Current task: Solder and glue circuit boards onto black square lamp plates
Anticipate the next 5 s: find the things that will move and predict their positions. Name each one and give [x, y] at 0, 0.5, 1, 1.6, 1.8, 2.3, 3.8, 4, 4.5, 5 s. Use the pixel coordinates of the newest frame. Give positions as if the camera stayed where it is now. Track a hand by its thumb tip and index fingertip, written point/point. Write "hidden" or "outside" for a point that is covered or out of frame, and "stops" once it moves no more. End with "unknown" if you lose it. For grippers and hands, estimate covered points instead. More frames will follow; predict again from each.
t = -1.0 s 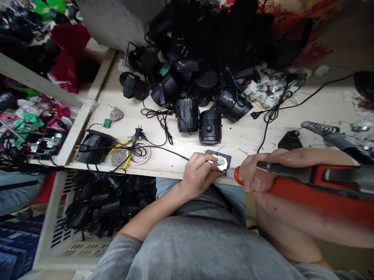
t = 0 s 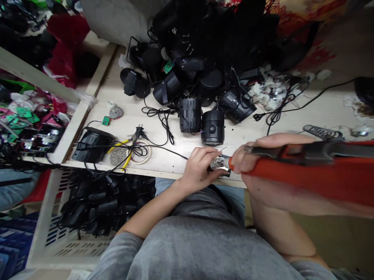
orange electric screwdriver: hidden [288, 148] [326, 141] hidden hidden hidden hidden hidden hidden hidden
white LED module with circuit board and power cord: [219, 163] [216, 163] [220, 163] [223, 163] [223, 164] [227, 165] [199, 162] [198, 163] [197, 161] [199, 165]
black square lamp plate: [223, 167] [223, 167] [223, 167] [236, 168] [238, 170] [238, 173] [220, 166] stops
left hand: [227, 169]/[223, 157] [225, 166]/[218, 159] [228, 170]/[222, 156] [228, 167]/[223, 157] [228, 168]/[223, 159] [232, 165]/[228, 156] [198, 159]/[201, 153] [197, 159]/[200, 153] [196, 159]/[200, 152] [198, 162]/[201, 155]
right hand: [302, 166]/[263, 144] [341, 179]/[243, 137] outside/[276, 102] [220, 173]/[226, 154] [223, 171]/[226, 152] [223, 170]/[222, 155] [218, 171]/[220, 153] stops

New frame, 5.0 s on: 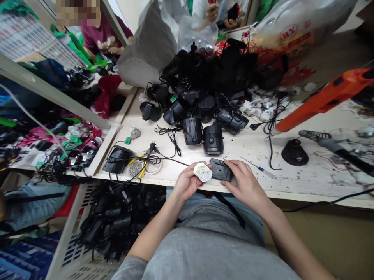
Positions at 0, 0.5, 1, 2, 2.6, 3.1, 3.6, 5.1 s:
orange electric screwdriver: [324, 99] [324, 99] [324, 99] [295, 113] [309, 134] [297, 132] [271, 136] [246, 132]
white LED module with circuit board and power cord: [203, 172] [202, 174] [203, 172] hidden [223, 168] stops
black square lamp plate: [221, 170] [220, 171] [221, 170] [229, 169] [231, 167] stops
left hand: [202, 169]/[204, 163] [201, 171]/[204, 165] [204, 169]/[206, 163] [231, 171]/[236, 171] [228, 169]/[226, 163] [228, 168]/[227, 160] [233, 174]/[230, 166] [229, 173]/[228, 166]
right hand: [223, 178]/[222, 161] [223, 178]/[221, 160] [222, 178]/[223, 161] [251, 124]/[264, 112] [300, 168]/[259, 131] [342, 160]/[257, 135] [338, 168]/[253, 144] [310, 166]/[245, 145]

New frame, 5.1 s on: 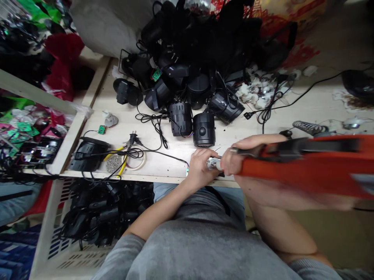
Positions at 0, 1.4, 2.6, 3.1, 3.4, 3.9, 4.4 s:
orange electric screwdriver: [304, 165] [246, 137] [342, 143] [300, 147] [291, 148] [279, 141] [334, 143]
left hand: [219, 166]/[219, 159] [221, 168]/[217, 159] [224, 169]/[218, 159] [226, 171]/[218, 159] [226, 171]/[218, 159] [226, 171]/[218, 159] [219, 168]/[216, 156]
right hand: [333, 181]/[245, 144] [279, 143]/[212, 142] unknown

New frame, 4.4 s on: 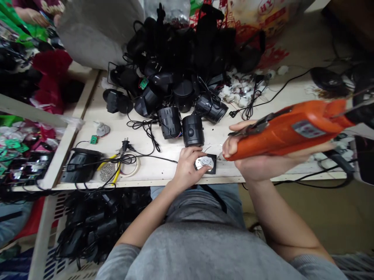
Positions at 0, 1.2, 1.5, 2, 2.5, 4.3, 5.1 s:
orange electric screwdriver: [286, 131] [277, 112] [300, 90] stops
white LED module with circuit board and power cord: [204, 163] [178, 157] [179, 159] [208, 155] [165, 177] hidden hidden
left hand: [210, 166]/[206, 155] [175, 155]/[181, 146] [178, 156]/[180, 150] [150, 163]/[153, 150] [66, 193]/[57, 181] outside [112, 143]/[108, 123]
right hand: [342, 133]/[236, 130] [313, 111]/[257, 109] [272, 144]/[282, 114] [193, 160]/[206, 139] [166, 177]/[175, 158] [137, 208]/[142, 210] [146, 206]/[148, 209]

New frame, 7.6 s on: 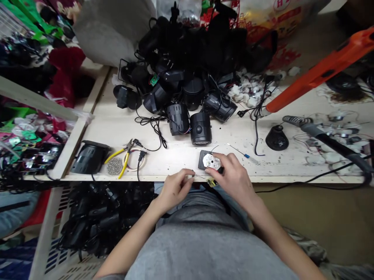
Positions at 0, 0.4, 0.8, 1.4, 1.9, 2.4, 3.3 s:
black soldering iron: [330, 142] [330, 142] [343, 150] [277, 217] [266, 214] [265, 216] hidden
left hand: [192, 178]/[194, 175] [194, 173]/[195, 173] [202, 180]/[218, 172] [207, 180]/[212, 178] [207, 181]/[211, 180] [205, 182]/[212, 178] [193, 177]/[193, 176]
right hand: [207, 167]/[212, 155] [301, 140]/[330, 132] [330, 131]/[325, 122] [247, 196]/[241, 192] [234, 189]/[229, 187] [231, 190]/[227, 187] unknown

